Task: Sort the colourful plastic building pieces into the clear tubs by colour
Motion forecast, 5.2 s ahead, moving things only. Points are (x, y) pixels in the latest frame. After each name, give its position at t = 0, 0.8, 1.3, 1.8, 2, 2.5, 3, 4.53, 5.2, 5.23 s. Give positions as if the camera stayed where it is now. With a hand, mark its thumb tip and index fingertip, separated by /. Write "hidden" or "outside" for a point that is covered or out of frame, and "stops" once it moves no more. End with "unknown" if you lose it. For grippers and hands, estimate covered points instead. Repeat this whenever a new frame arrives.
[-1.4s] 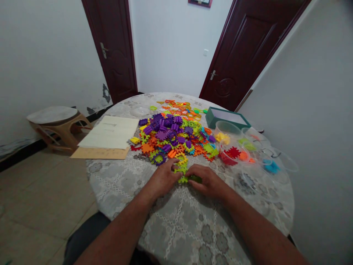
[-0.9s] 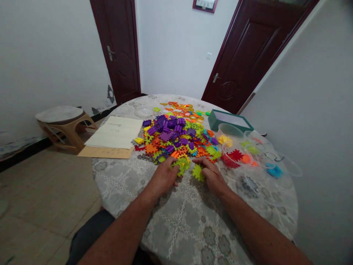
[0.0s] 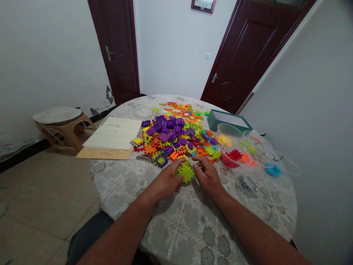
bunch of lime green gear pieces: (185, 172) (183, 167) (180, 163) (180, 163) (182, 164) (181, 165) (180, 166) (179, 163) (184, 167) (183, 167)
left hand: (183, 179)/(188, 160) (188, 172)/(185, 159) (181, 167)/(179, 154) (179, 167)/(179, 154) (181, 167)/(180, 154) (184, 166)/(181, 156) (181, 168)/(180, 156) (180, 165)/(178, 155) (183, 166)/(180, 156) (183, 166)/(180, 156)
right hand: (194, 166)/(191, 160) (190, 166)/(190, 164) (208, 164)/(211, 154) (206, 162)/(207, 155) (198, 167)/(194, 163) (199, 162)/(196, 153) (197, 164)/(197, 158) (214, 161)/(208, 153) (195, 169)/(193, 159) (193, 169)/(192, 159)

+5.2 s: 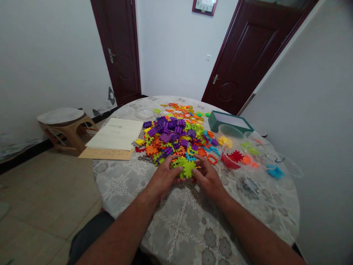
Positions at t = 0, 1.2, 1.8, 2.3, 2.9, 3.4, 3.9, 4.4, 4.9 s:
bunch of lime green gear pieces: (185, 168) (188, 168) (188, 168) (188, 170) (215, 173) (269, 135) (253, 146) stops
left hand: (185, 167)/(182, 157) (186, 172)/(185, 160) (184, 170)/(184, 156) (186, 177)/(189, 162) (190, 169)/(193, 161) (176, 157)/(172, 155) (172, 155)/(169, 155) (173, 156)/(172, 156) (180, 159)/(178, 159)
right hand: (194, 170)/(193, 160) (195, 169)/(194, 164) (194, 169)/(193, 164) (191, 172)/(190, 166) (222, 177)/(215, 162) (267, 139)/(267, 132) (270, 132)/(271, 127) (209, 162)/(204, 154) (200, 164)/(200, 154)

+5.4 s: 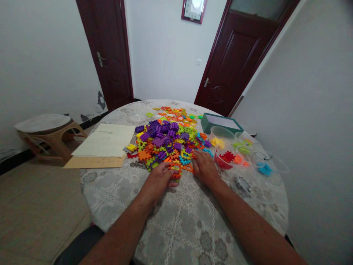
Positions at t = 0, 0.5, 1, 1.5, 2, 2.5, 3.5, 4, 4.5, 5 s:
bunch of orange gear pieces: (175, 172) (170, 170) (177, 174) (168, 168) (172, 170) (173, 168) (167, 168) (169, 166) stops
lime green square frame piece: hidden hidden hidden hidden hidden hidden (188, 159) (191, 157) (202, 152) (250, 135)
left hand: (177, 169)/(175, 165) (175, 167)/(173, 164) (184, 178)/(179, 168) (171, 169)/(168, 160) (175, 173)/(173, 160) (176, 172)/(174, 159) (169, 171)/(167, 158) (171, 169)/(169, 158) (171, 170)/(170, 159) (174, 170)/(170, 160)
right hand: (195, 161)/(191, 154) (196, 163)/(194, 162) (184, 166)/(184, 167) (192, 172)/(192, 172) (190, 173)/(189, 173) (188, 169)/(184, 159) (192, 166)/(191, 157) (193, 162)/(191, 158) (207, 152)/(208, 149) (252, 136)/(249, 134)

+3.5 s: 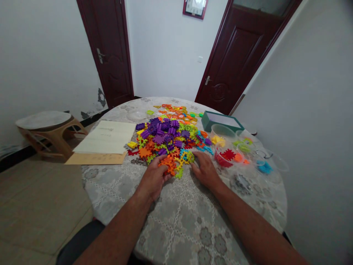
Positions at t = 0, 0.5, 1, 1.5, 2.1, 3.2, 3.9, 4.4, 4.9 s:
bunch of orange gear pieces: (168, 165) (170, 163) (171, 164) (173, 163) (175, 165) (196, 162) (250, 150) (249, 154) (248, 159)
lime green square frame piece: (189, 157) (192, 155) (203, 149) (251, 134) (250, 141) (250, 141) hidden hidden hidden
bunch of yellow square frame pieces: (190, 159) (190, 159) (190, 159) (190, 159) (190, 159) (190, 159) (190, 159) (190, 159) (180, 163)
left hand: (170, 167)/(168, 155) (172, 165)/(170, 155) (172, 167)/(171, 157) (175, 167)/(171, 157) (177, 166)/(174, 158) (184, 166)/(180, 163) (174, 161)/(170, 160) (168, 163)/(168, 159) (172, 171)/(174, 168)
right hand: (193, 163)/(192, 154) (194, 159)/(192, 155) (208, 150)/(209, 147) (253, 135)/(251, 133) (226, 152)/(221, 149) (200, 168)/(198, 157) (254, 152)/(252, 146) (227, 156)/(222, 151) (187, 165)/(187, 155)

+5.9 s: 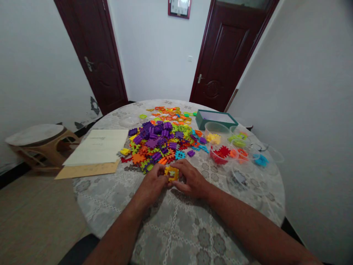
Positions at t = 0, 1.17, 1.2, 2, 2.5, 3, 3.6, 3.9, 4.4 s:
bunch of yellow square frame pieces: (172, 173) (161, 169) (162, 169) (164, 178) stops
bunch of blue square frame pieces: (180, 155) (176, 164) (176, 165) (172, 170) stops
small purple block: (191, 153) (191, 153) (191, 153) (191, 153) (188, 160) (187, 170) stops
left hand: (171, 176)/(170, 171) (165, 167)/(164, 162) (165, 168)/(164, 163) (164, 179)/(168, 171) (164, 178)/(167, 170) stops
right hand: (174, 182)/(170, 166) (179, 164)/(176, 157) (179, 164)/(176, 157) (196, 156)/(194, 152) (193, 161)/(190, 158) (199, 163)/(197, 161) (205, 167)/(200, 164) (192, 158)/(189, 156) (193, 158)/(191, 157)

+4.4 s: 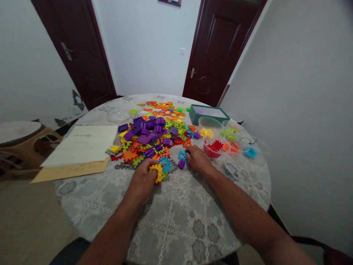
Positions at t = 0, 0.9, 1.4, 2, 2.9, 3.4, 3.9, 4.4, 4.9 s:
bunch of yellow square frame pieces: (156, 172) (157, 173) (157, 174) (161, 176) (162, 169) (164, 170) (167, 170) (207, 125) (210, 133)
bunch of blue square frame pieces: (165, 164) (163, 166) (169, 163) (170, 168) (256, 147) stops
left hand: (156, 173)/(160, 165) (157, 174)/(161, 166) (157, 174)/(160, 166) (161, 177)/(165, 170) (161, 174)/(163, 158) (164, 175)/(165, 156) (169, 175)/(169, 157) (159, 162)/(158, 161) (158, 163)/(159, 161)
right hand: (186, 154)/(185, 153) (188, 154)/(188, 154) (182, 156)/(180, 152) (171, 165)/(169, 159) (262, 140)/(262, 137) (195, 169)/(191, 162) (168, 171)/(166, 164) (210, 125)/(208, 121) (216, 133)/(213, 130)

